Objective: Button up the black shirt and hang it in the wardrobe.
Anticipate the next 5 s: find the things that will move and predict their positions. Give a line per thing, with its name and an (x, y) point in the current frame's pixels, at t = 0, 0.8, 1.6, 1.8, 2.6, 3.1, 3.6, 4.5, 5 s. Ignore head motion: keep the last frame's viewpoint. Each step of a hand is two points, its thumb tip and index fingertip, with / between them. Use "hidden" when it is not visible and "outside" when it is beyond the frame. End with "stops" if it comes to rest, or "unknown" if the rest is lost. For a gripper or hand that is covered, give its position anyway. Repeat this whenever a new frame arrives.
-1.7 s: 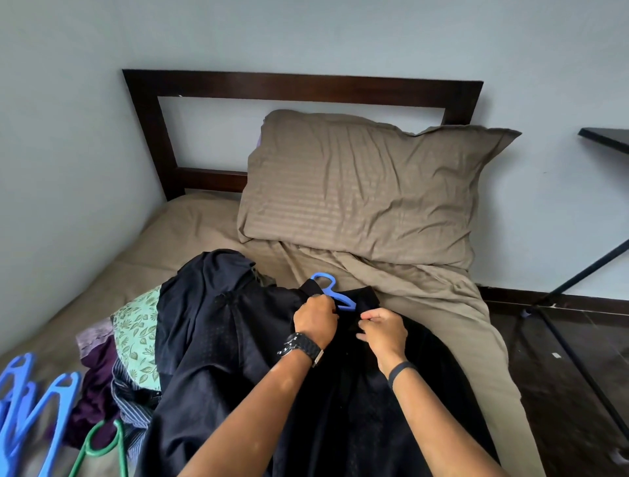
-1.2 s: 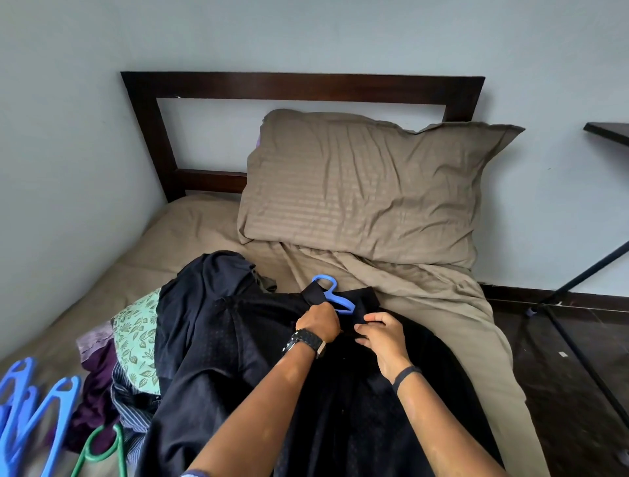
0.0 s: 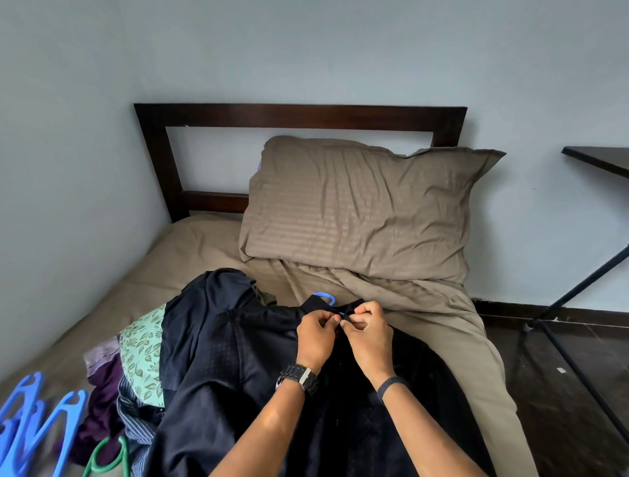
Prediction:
black button-up shirt: (336, 408) (335, 412) (332, 415) (333, 415) (330, 411) (329, 411) (329, 413) (328, 409) (332, 391)
blue plastic hanger: (328, 299) (328, 299) (328, 299) (328, 299) (328, 299) (328, 299) (328, 299) (328, 299) (339, 307)
left hand: (333, 315)/(338, 320) (344, 326)/(345, 322) (338, 326)/(341, 318) (336, 325)/(342, 319) (345, 329)/(345, 323) (343, 332)/(344, 328) (339, 333)/(342, 333) (332, 333)/(327, 322) (317, 307)/(313, 300)
right hand: (344, 320)/(355, 313) (349, 322)/(360, 316) (349, 323)/(358, 318) (349, 326)/(358, 319) (347, 322)/(347, 320) (345, 323)/(344, 322) (344, 317)/(344, 316) (363, 332)/(345, 334) (353, 308)/(358, 327)

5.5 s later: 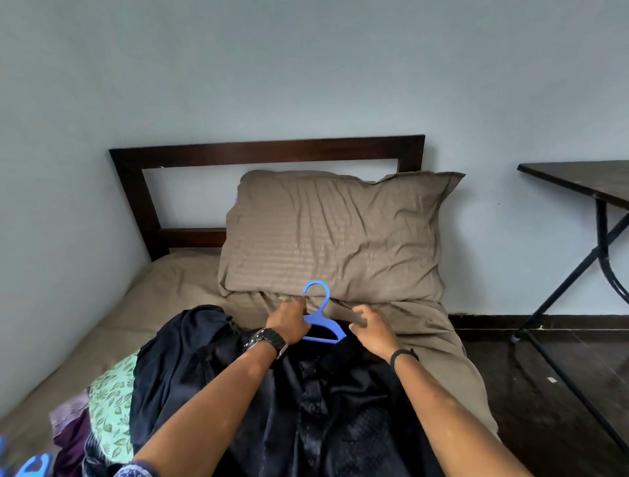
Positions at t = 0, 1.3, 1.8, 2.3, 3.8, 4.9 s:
black button-up shirt: (314, 418) (457, 84) outside outside outside hidden
left hand: (307, 320)/(302, 311) outside unknown

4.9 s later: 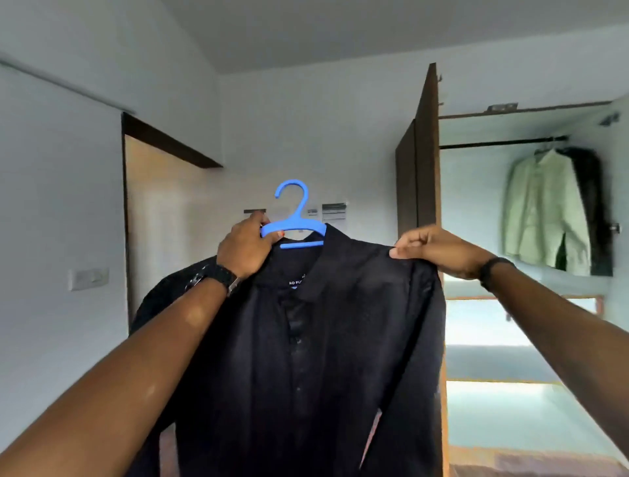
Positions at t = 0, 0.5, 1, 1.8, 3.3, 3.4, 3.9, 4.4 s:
black button-up shirt: (300, 359) (502, 284) (623, 244) (589, 228) (546, 199) (544, 199) (542, 201) (543, 210)
blue plastic hanger: (294, 222) (492, 175) (589, 159) (575, 175) (542, 164) stops
left hand: (280, 230)/(270, 229) (457, 184)/(441, 184) (554, 167)/(536, 170) (569, 189)/(565, 183) (555, 178)/(545, 172) (555, 184)/(545, 174) (543, 190)/(549, 183) (550, 197)/(554, 191)
right hand: (391, 254)/(390, 259) (571, 201)/(591, 202) outside (613, 173)/(618, 170) (559, 160)/(557, 156) (556, 159)/(555, 156) (553, 163)/(555, 158) (558, 187)/(558, 185)

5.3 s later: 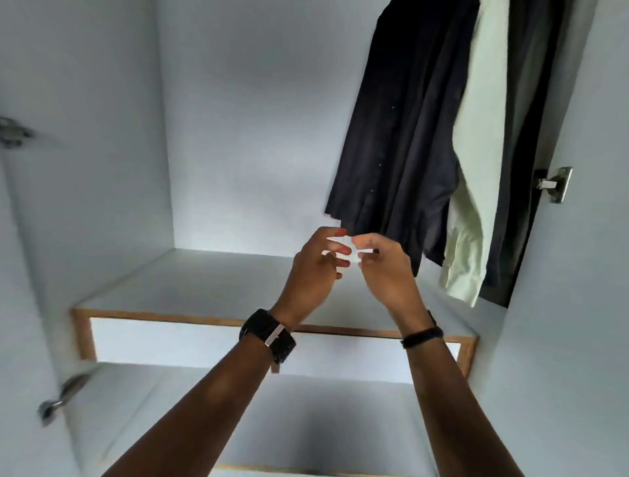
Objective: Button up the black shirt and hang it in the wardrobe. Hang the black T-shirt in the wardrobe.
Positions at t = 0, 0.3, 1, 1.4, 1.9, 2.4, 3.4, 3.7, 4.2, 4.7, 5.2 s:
left hand: (334, 252)/(348, 233) (111, 464)/(136, 427) unknown
right hand: (368, 258)/(350, 244) (180, 432)/(151, 428) unknown

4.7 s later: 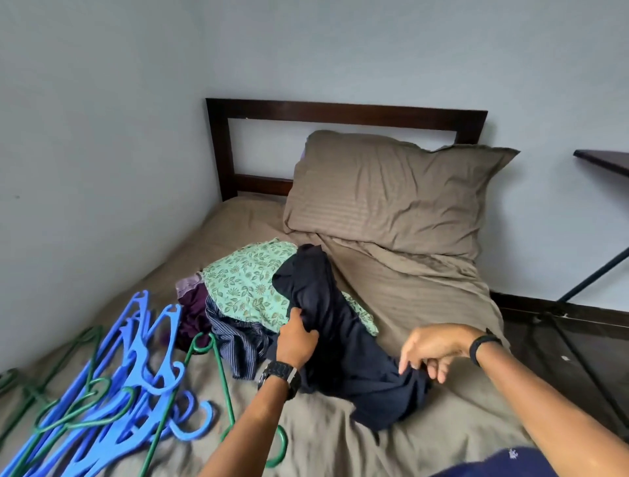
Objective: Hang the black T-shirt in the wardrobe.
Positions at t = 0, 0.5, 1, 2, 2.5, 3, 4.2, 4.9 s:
black NASA T-shirt: (344, 344) (357, 350) (404, 356) (403, 363) (427, 332) (421, 263) outside hidden
left hand: (313, 332)/(303, 315) (344, 346)/(349, 342) (373, 316)/(367, 298) (343, 310)/(353, 292) (403, 282)/(397, 273) (420, 225)/(402, 189) outside unknown
right hand: (414, 363)/(402, 376) (362, 332)/(344, 312) (433, 305)/(421, 307) (399, 332)/(391, 314) (410, 244)/(407, 243) (440, 175)/(464, 172) outside unknown

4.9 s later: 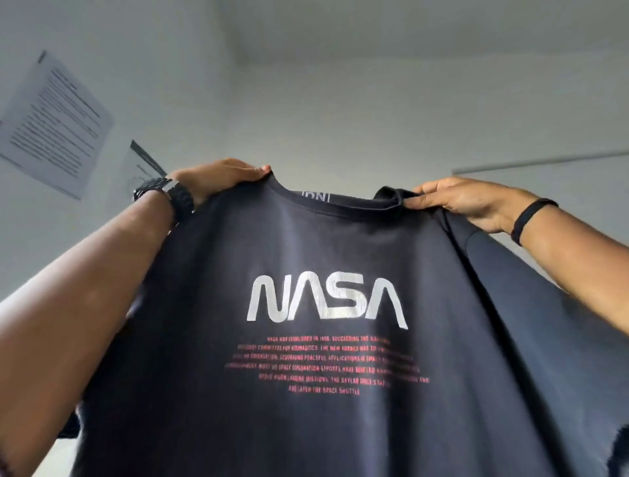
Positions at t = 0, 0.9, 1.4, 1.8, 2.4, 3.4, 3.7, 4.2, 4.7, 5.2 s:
black NASA T-shirt: (324, 354) outside outside outside outside outside outside outside outside outside
left hand: (272, 171)/(272, 194) outside outside outside outside outside outside outside outside outside
right hand: (404, 206)/(397, 210) outside outside outside outside outside outside outside outside outside

